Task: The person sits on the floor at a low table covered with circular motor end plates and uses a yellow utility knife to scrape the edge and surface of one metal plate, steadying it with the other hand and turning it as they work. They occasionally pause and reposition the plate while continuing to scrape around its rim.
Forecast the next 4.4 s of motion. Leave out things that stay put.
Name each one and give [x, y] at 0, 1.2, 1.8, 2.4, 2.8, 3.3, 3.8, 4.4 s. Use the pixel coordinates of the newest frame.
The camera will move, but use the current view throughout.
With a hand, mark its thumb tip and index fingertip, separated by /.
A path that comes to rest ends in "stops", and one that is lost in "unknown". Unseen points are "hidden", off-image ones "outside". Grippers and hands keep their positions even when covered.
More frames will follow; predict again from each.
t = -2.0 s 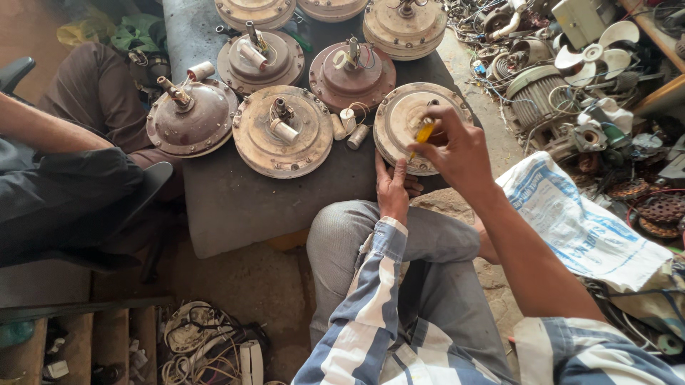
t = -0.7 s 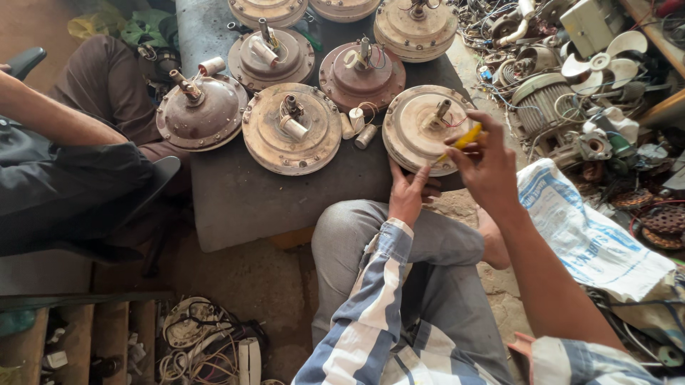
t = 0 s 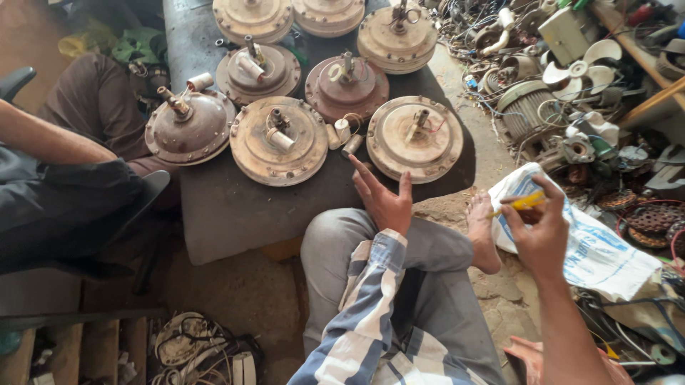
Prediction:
yellow-handled screwdriver: [521, 204] [520, 200] [452, 161] [442, 162] [441, 158] [445, 165] [447, 157] [444, 156]
left hand: [411, 173]/[349, 157] [418, 184]/[365, 140] [423, 186]/[368, 144] stops
right hand: [506, 207]/[536, 177] [498, 207]/[533, 175] [446, 169]/[458, 134] [431, 168]/[440, 137] [428, 164]/[434, 135] [435, 166]/[441, 157] [439, 162]/[440, 131] [428, 159]/[437, 139]

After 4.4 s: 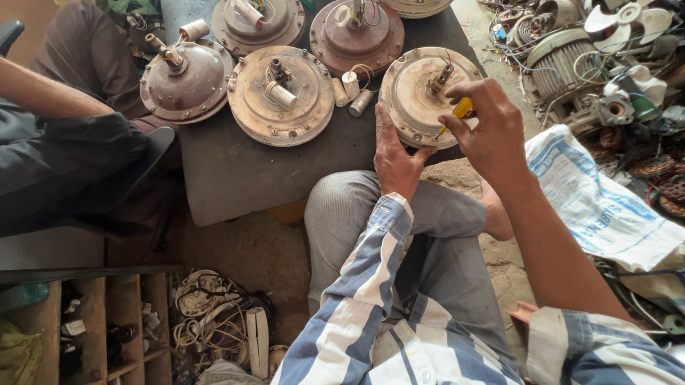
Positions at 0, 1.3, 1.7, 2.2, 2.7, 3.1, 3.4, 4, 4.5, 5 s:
right hand: [439, 116]/[450, 93] [455, 122]/[453, 82] [440, 123]/[456, 81] [448, 121]/[456, 80] [436, 120]/[453, 85] [452, 123]/[450, 80] [447, 122]/[451, 77] [438, 119]/[460, 84] [452, 124]/[449, 83] [437, 121]/[455, 82]

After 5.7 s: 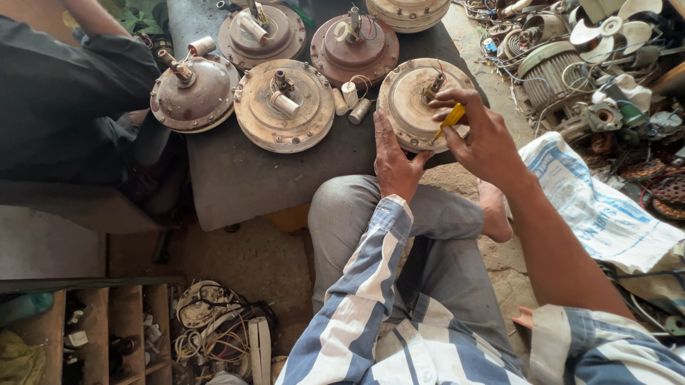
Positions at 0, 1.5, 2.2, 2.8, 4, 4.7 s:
yellow-handled screwdriver: [452, 118] [443, 142] [442, 139] [455, 137] [449, 140] [486, 119]
left hand: [433, 152]/[378, 111] [432, 150]/[377, 111] [428, 147]/[376, 110] [431, 151]/[377, 110] [424, 151]/[376, 108] [417, 159]/[371, 113]
right hand: [443, 129]/[444, 94] [431, 146]/[425, 130] [423, 146]/[429, 127] [441, 133]/[437, 116] [427, 142]/[435, 134] [461, 122]/[473, 116]

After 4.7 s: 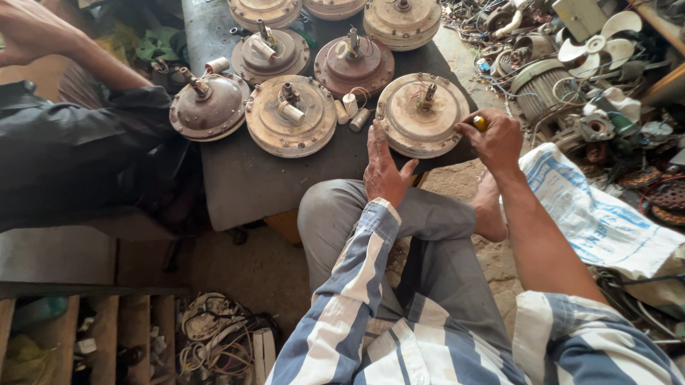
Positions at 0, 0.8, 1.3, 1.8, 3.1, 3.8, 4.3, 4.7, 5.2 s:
yellow-handled screwdriver: [477, 124] [477, 126] [478, 127] [510, 146] hidden [425, 258] [433, 255] [497, 146] [444, 116]
left hand: [415, 162]/[371, 120] [426, 156]/[370, 119] [423, 156]/[370, 120] [417, 161]/[371, 122] [408, 138]/[362, 121] [399, 141]/[373, 114] [436, 156]/[374, 126] [441, 148]/[370, 124] [440, 148]/[370, 126]
right hand: [454, 128]/[466, 122] [461, 128]/[464, 118] [460, 130]/[469, 123] [497, 142]/[497, 136] [423, 262]/[421, 255] [423, 263]/[420, 255] [433, 256]/[428, 247] [491, 134]/[486, 146] [431, 121]/[445, 92]

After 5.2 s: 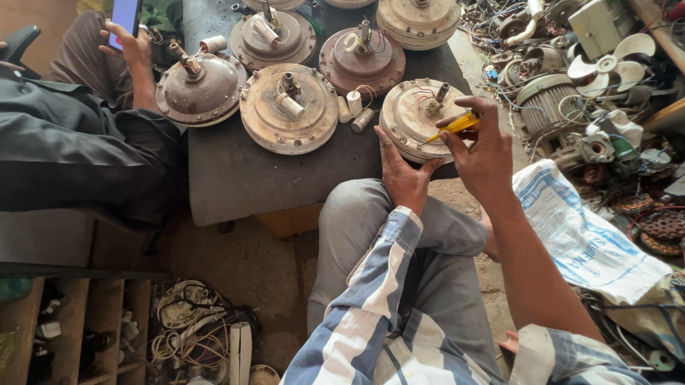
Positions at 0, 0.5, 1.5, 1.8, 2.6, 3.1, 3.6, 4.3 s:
yellow-handled screwdriver: [455, 127] [457, 122] [441, 128] [441, 133] [441, 125] [442, 122] stops
right hand: [440, 131]/[459, 101] [440, 128]/[462, 98] [424, 130]/[440, 111] [429, 134]/[435, 120] [436, 132]/[436, 95] [428, 128]/[441, 90] [430, 129]/[431, 102] [437, 128]/[432, 99]

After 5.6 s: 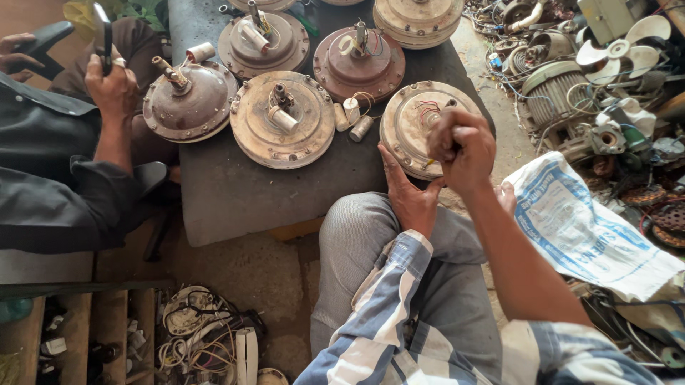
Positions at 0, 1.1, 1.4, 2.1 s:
yellow-handled screwdriver: [436, 156] [441, 146] [435, 155] [493, 146]
right hand: [455, 132]/[450, 146] [441, 161]/[436, 150] [434, 153]/[450, 144] [500, 162]/[497, 155]

